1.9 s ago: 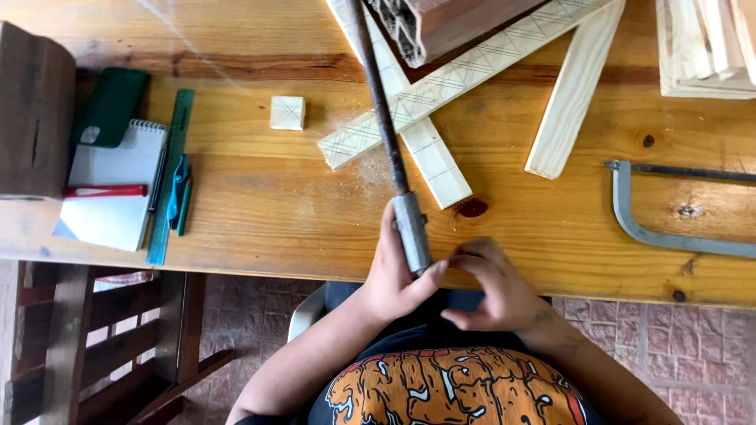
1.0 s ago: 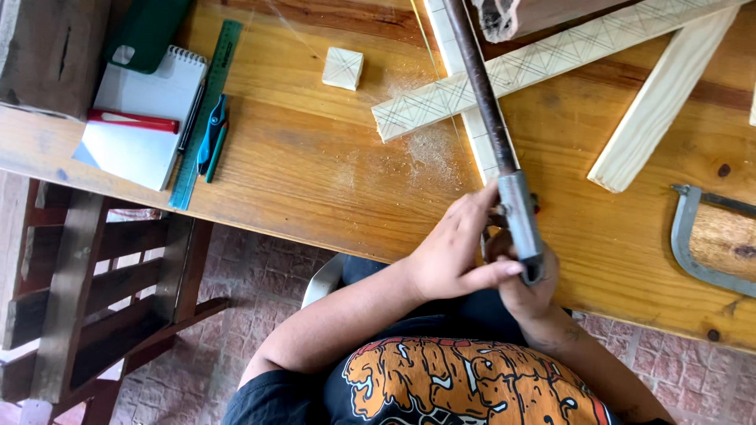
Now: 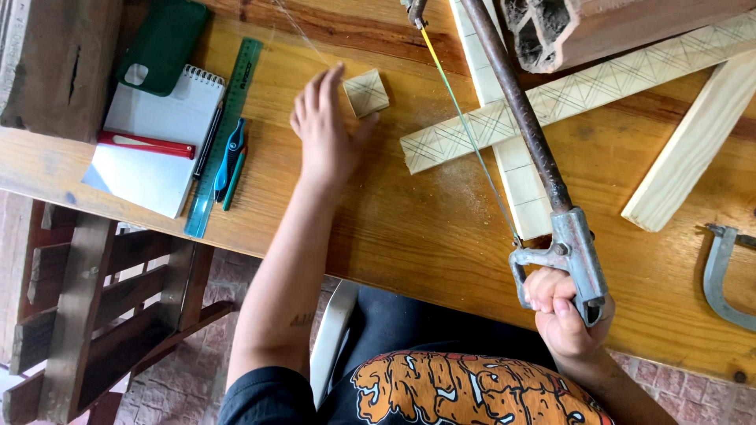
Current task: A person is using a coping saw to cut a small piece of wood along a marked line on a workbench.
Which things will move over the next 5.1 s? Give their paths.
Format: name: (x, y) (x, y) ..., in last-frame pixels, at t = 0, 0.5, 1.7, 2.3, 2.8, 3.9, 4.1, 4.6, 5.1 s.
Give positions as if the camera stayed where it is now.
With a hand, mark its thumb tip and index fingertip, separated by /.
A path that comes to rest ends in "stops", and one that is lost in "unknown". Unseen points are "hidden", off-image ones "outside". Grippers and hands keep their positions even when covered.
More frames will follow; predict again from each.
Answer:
hacksaw with rusty tubular frame and grey handle: (528, 124) (528, 150) (514, 176) (499, 136) (493, 130) (535, 189) (534, 189) (532, 193) (518, 190)
left hand: (380, 119)/(345, 71) (459, 191)/(436, 150) (460, 186)/(433, 150) (456, 190)/(431, 150) (452, 176)/(431, 133) (459, 172)/(434, 133) stops
right hand: (560, 302)/(554, 310) (559, 326)/(552, 332) (550, 331)/(541, 342) (529, 292)/(524, 305) (518, 298)/(521, 299) (561, 364)/(556, 371) (557, 363)/(554, 370) (557, 366)/(557, 376) (551, 359)/(550, 369)

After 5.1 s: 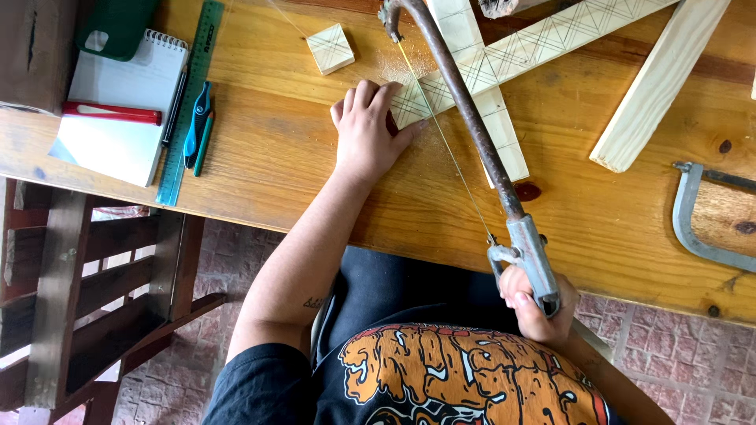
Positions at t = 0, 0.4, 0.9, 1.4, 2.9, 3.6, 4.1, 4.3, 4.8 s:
hacksaw with rusty tubular frame and grey handle: (478, 132) (469, 104) (506, 151) (468, 112) (514, 170) (447, 66) (464, 85) (499, 143) (484, 126)
right hand: (518, 293)/(517, 304) (507, 258)/(511, 274) (551, 319)/(547, 331) (510, 269)/(509, 282) (556, 334)/(552, 350) (474, 189)/(478, 209) (498, 230)/(499, 243) (538, 303)/(534, 315) (518, 276)/(517, 289)

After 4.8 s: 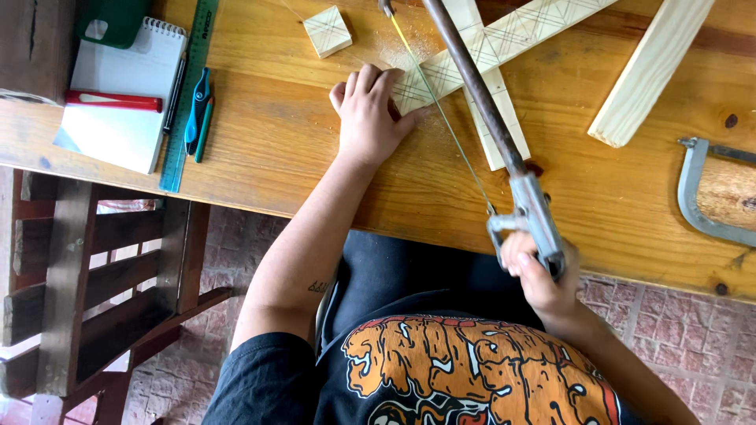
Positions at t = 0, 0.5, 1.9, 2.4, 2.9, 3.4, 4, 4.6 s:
hacksaw with rusty tubular frame and grey handle: (484, 100) (445, 34) (452, 41) (457, 56) (512, 136) (434, 29) (494, 137) (431, 10)
right hand: (520, 252)/(519, 265) (460, 143)/(462, 162) (477, 156)/(479, 174) (489, 191)/(495, 214) (548, 292)/(544, 304) (457, 140)/(461, 160) (532, 286)/(530, 300) (461, 139)/(469, 169)

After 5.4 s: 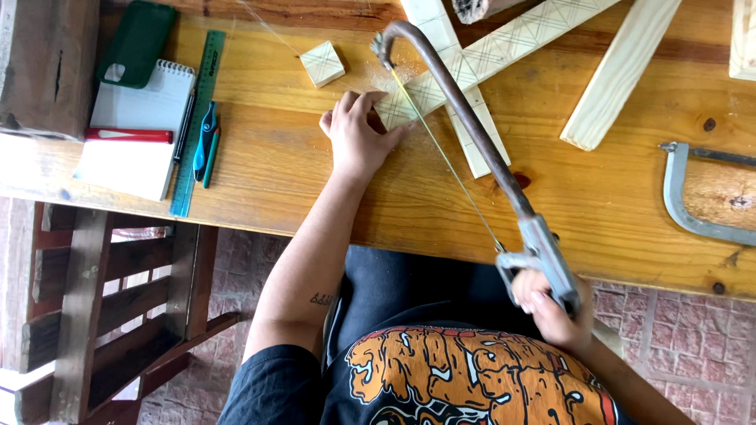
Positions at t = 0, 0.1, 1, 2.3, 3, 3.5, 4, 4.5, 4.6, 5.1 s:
hacksaw with rusty tubular frame and grey handle: (480, 139) (466, 121) (480, 133) (467, 127) (467, 123) (472, 126) (468, 126) (468, 129) stops
small square wood block: (323, 64) (323, 64) (323, 64) (335, 81) (348, 93) hidden hidden hidden hidden hidden
left hand: (413, 129)/(385, 98) (414, 135)/(386, 100) (412, 130)/(382, 97) (340, 98)/(321, 70) (381, 128)/(362, 84) (390, 129)/(363, 81) (394, 120)/(371, 81) stops
right hand: (531, 289)/(531, 305) (518, 268)/(521, 285) (530, 278)/(528, 294) (515, 275)/(518, 287) (517, 274)/(519, 287) (523, 280)/(524, 291) (514, 279)/(518, 290) (513, 282)/(517, 293) (512, 283)/(516, 294) (502, 292)/(510, 301)

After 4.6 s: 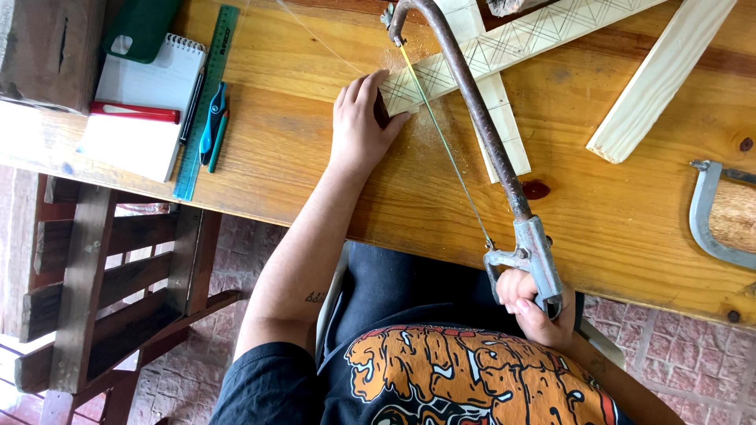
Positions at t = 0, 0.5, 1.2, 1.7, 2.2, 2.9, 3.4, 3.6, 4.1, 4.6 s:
hacksaw with rusty tubular frame and grey handle: (488, 133) (485, 135) (482, 136) (477, 137) (466, 101) (491, 155) (453, 88) (483, 144) (435, 74) (485, 135)
right hand: (520, 299)/(523, 310) (510, 308)/(517, 317) (506, 306)/(512, 317) (499, 305)/(507, 314) (489, 257)/(492, 270) (518, 320)/(519, 331) (476, 236)/(482, 249) (508, 300)/(509, 312) (464, 220)/(470, 241) (512, 301)/(514, 314)

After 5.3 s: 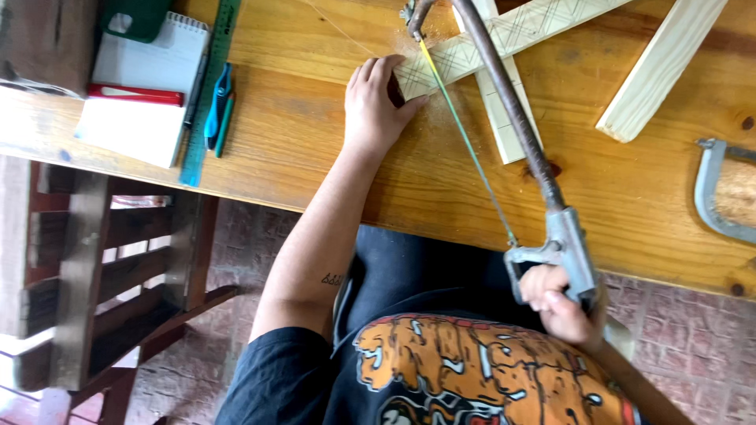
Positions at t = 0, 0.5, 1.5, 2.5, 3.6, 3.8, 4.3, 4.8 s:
hacksaw with rusty tubular frame and grey handle: (522, 128) (493, 117) (477, 73) (484, 72) (479, 54) (512, 103) (496, 79) (478, 57)
right hand: (548, 294)/(547, 305) (523, 276)/(526, 288) (510, 240)/(518, 264) (507, 239)/(515, 265) (505, 220)/(512, 246) (542, 259)/(548, 291) (522, 245)/(529, 271) (513, 219)/(515, 239)

